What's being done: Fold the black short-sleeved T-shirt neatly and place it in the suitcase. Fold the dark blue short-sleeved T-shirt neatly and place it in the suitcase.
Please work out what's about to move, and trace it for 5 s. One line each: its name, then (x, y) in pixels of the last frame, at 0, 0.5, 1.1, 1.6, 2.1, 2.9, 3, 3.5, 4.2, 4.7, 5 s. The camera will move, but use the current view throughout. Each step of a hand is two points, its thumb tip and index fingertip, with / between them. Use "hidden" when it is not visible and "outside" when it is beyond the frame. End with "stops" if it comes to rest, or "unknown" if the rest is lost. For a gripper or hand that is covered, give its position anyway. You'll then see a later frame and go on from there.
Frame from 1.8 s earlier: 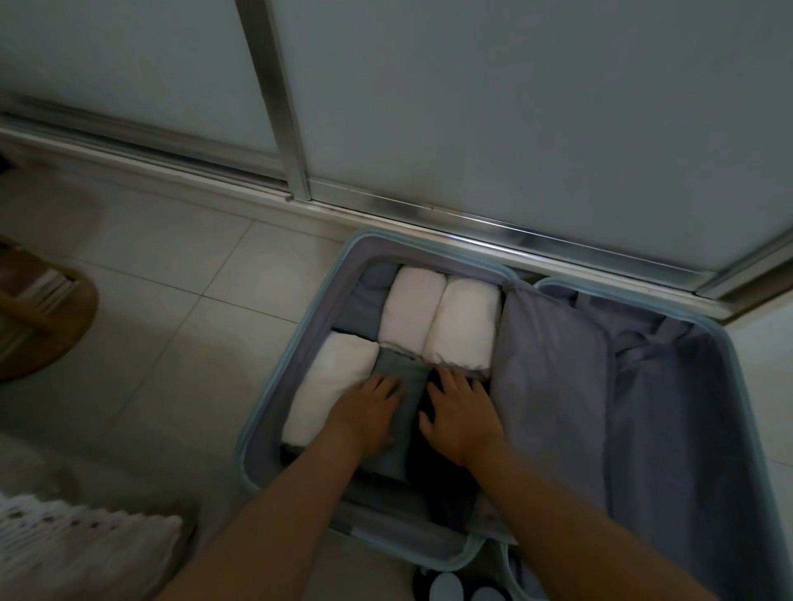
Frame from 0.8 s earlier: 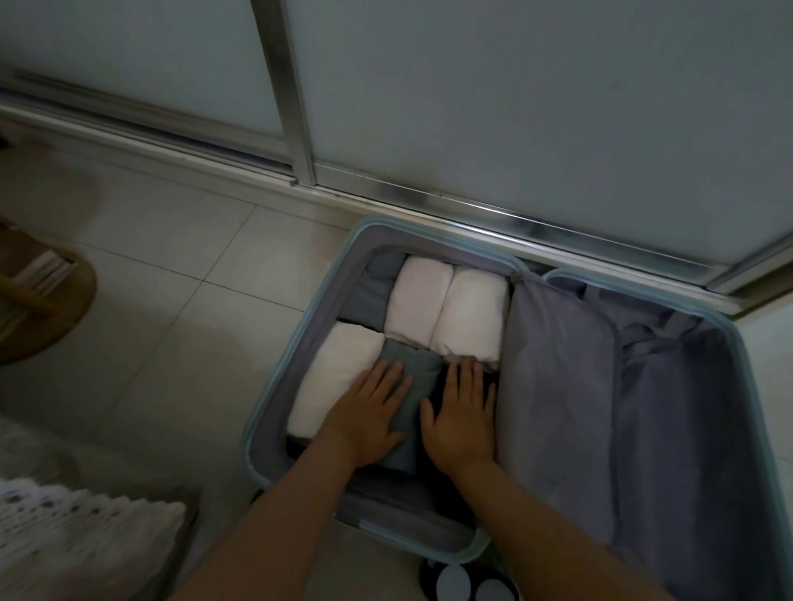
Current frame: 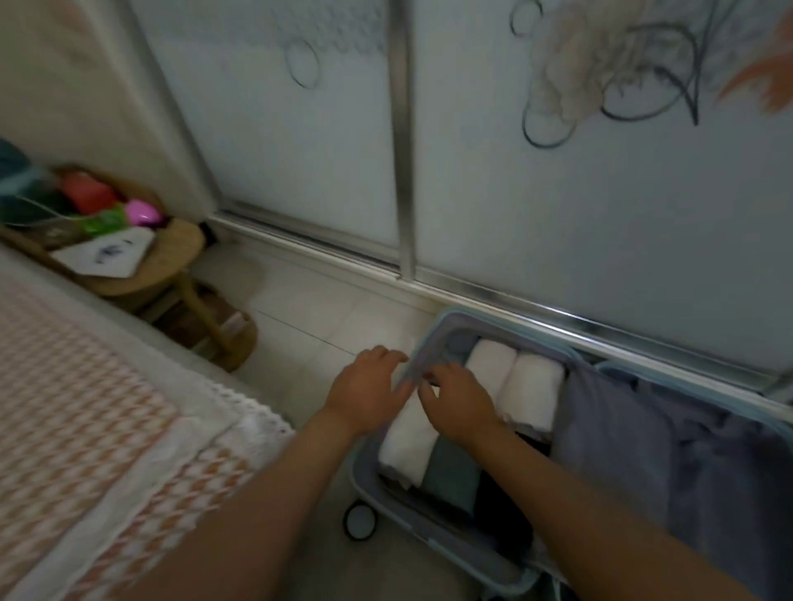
left hand: (413, 377)/(404, 357) outside outside outside outside outside unknown
right hand: (421, 381)/(423, 381) outside outside outside outside outside outside outside outside outside outside

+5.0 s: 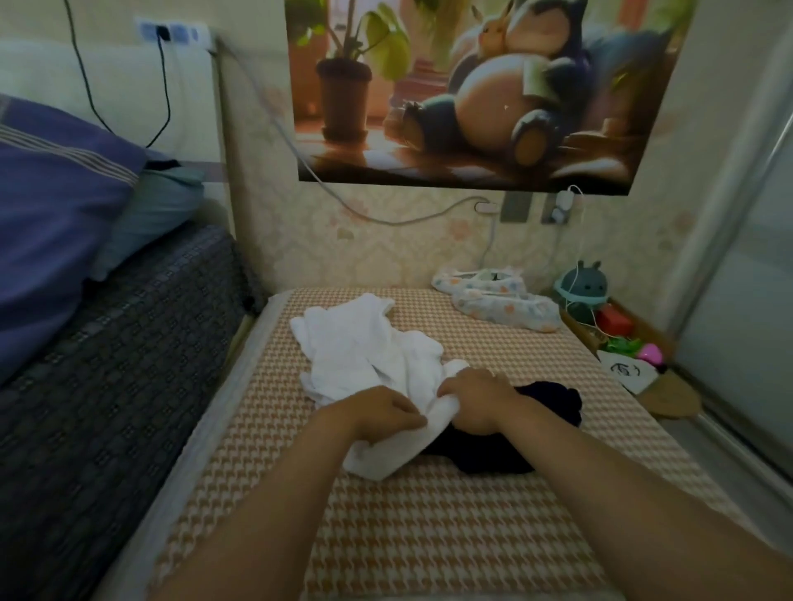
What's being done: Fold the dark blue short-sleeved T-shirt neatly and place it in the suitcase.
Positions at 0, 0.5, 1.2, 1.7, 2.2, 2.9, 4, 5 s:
dark blue T-shirt with tree print: (496, 444) (496, 444) (496, 444) (496, 444) (492, 436) (465, 464) (470, 434) (479, 531)
white garment with red trim: (372, 366) (357, 368) (271, 398) (242, 407) stops
left hand: (430, 417)/(423, 409) (366, 376)/(369, 349) (253, 375)/(261, 363) (346, 380)/(338, 361) (436, 445)/(437, 410) (416, 420)/(408, 417) (398, 384)/(413, 376) (409, 490)/(386, 524)
right hand: (441, 416)/(435, 397) (391, 381)/(395, 351) (247, 421)/(246, 406) (414, 388)/(395, 378) (486, 404)/(472, 393) (492, 434)/(490, 408) (541, 409)/(535, 402) (499, 466)/(533, 496)

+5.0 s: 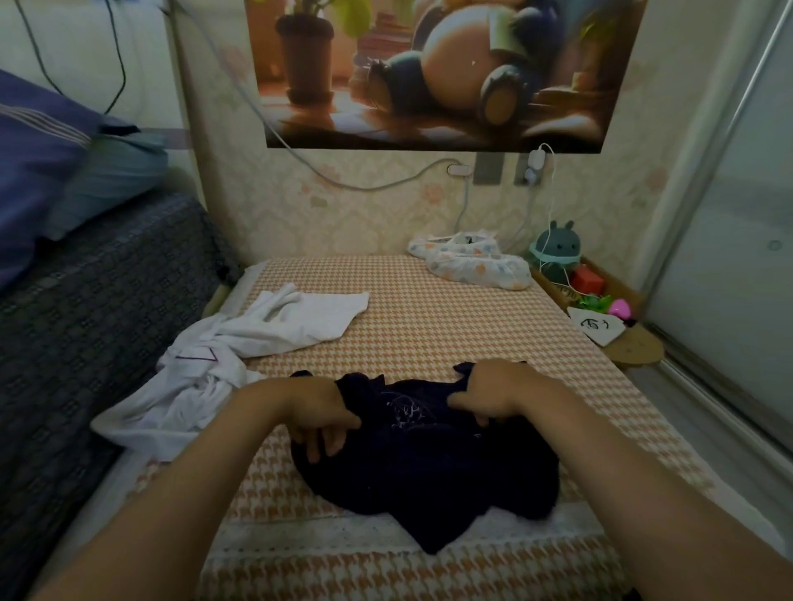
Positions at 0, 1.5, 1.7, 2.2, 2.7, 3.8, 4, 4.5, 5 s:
dark blue T-shirt with tree print: (424, 452) (447, 415) (434, 396) (410, 409) (408, 371) (399, 420) (412, 458) (393, 455) (396, 437)
left hand: (362, 422)/(339, 451) (338, 379)/(364, 367) (365, 433)/(383, 422) (300, 365)/(308, 354) (395, 410)/(402, 410) (435, 465)/(432, 474) (414, 394)/(424, 398) (311, 353)/(308, 347) (328, 314)/(316, 295)
right hand: (449, 400)/(480, 424) (427, 410)/(426, 393) (435, 459)/(427, 428) (412, 393)/(393, 371) (469, 405)/(449, 397) (467, 427)/(464, 440) (456, 372)/(447, 388) (416, 345)/(415, 328) (431, 331)/(431, 313)

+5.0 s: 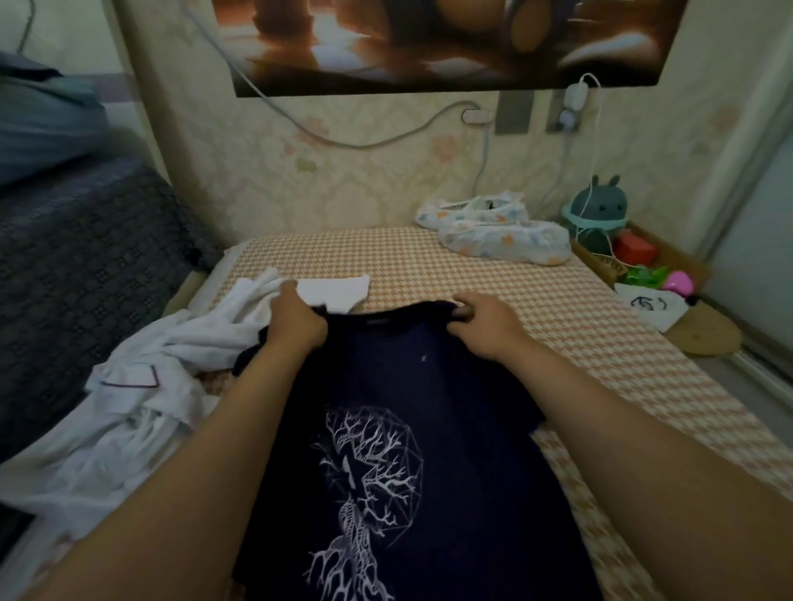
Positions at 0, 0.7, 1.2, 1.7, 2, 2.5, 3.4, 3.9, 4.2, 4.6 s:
dark blue T-shirt with tree print: (409, 465) (446, 441) (470, 420) (477, 420) (471, 426) (411, 431) (415, 418) (426, 408) (428, 399) (422, 413)
left hand: (314, 309)/(298, 285) (459, 324)/(444, 289) (471, 275)/(466, 285) (536, 333)/(525, 296) (450, 311)/(453, 291) (324, 342)/(311, 348) (315, 347)/(307, 339) (313, 301)/(290, 293) (250, 274)/(246, 266) (301, 302)/(311, 290)
right hand: (451, 327)/(450, 302) (527, 313)/(529, 314) (568, 313)/(578, 319) (567, 332)/(560, 303) (525, 328)/(524, 314) (381, 329)/(375, 297) (346, 312)/(344, 288) (352, 343)/(349, 351) (383, 293)/(382, 284) (434, 321)/(419, 307)

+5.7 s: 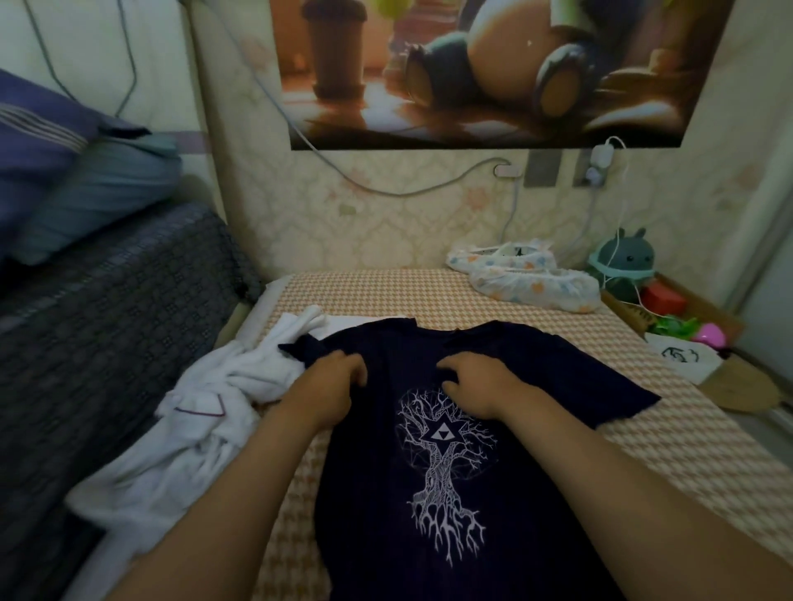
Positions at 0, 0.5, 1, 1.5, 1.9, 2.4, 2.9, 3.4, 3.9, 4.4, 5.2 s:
dark blue T-shirt with tree print: (452, 459) (460, 509) (456, 544) (467, 506) (475, 491) (454, 407) (464, 408) (470, 419) (479, 432) (487, 437) (470, 433)
left hand: (337, 390)/(362, 386) (314, 459)/(329, 462) outside (358, 569)/(399, 566) (370, 509)/(374, 513) (376, 359)/(358, 317) (450, 466)/(456, 455) (536, 503)/(529, 470) (648, 524)/(648, 525) (438, 415)/(453, 376) (424, 394)/(425, 372)
right hand: (443, 381)/(438, 360) (409, 523)/(408, 461) (545, 577)/(518, 547) outside/(555, 600) (598, 564)/(556, 518) (524, 343)/(554, 324) (573, 431)/(582, 445) (648, 465)/(614, 433) (688, 455)/(670, 455) (560, 424)/(526, 398) (521, 403)/(513, 376)

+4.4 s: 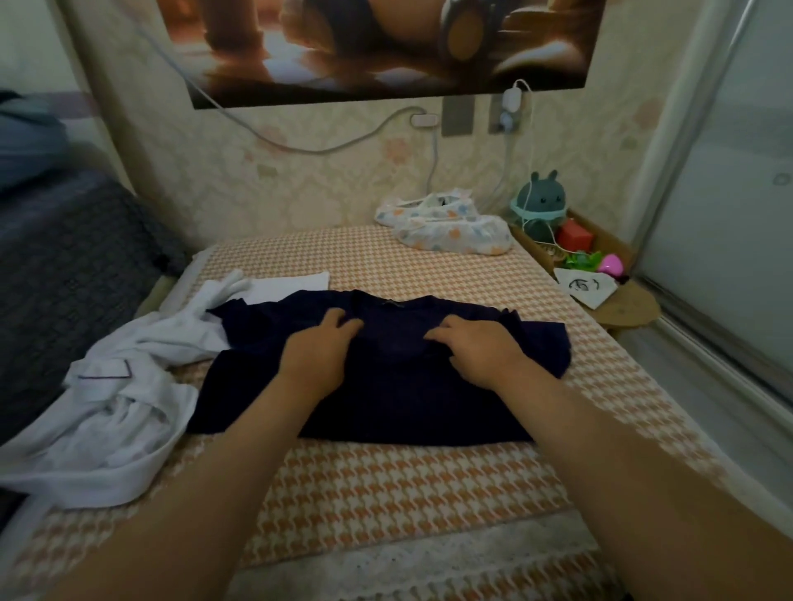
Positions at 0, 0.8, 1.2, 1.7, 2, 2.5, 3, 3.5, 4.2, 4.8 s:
dark blue T-shirt with tree print: (390, 369) (382, 369) (368, 364) (381, 366) (374, 366) (367, 373) (369, 372) (376, 371) (362, 374) (345, 376)
left hand: (345, 355)/(358, 320) (337, 340)/(341, 322) (244, 354)/(241, 345) (196, 351)/(188, 353) (264, 397)/(286, 376) (303, 428)/(321, 445) (447, 350)/(462, 352) (456, 274)/(455, 279) (568, 372)/(556, 360) (367, 337)/(367, 354)
right hand: (453, 351)/(426, 332) (424, 338)/(419, 316) (382, 354)/(379, 325) (277, 436)/(272, 381) (323, 436)/(301, 386) (480, 448)/(430, 394) (549, 336)/(576, 329) (574, 350)/(569, 336) (560, 340)/(565, 345) (385, 295)/(389, 276)

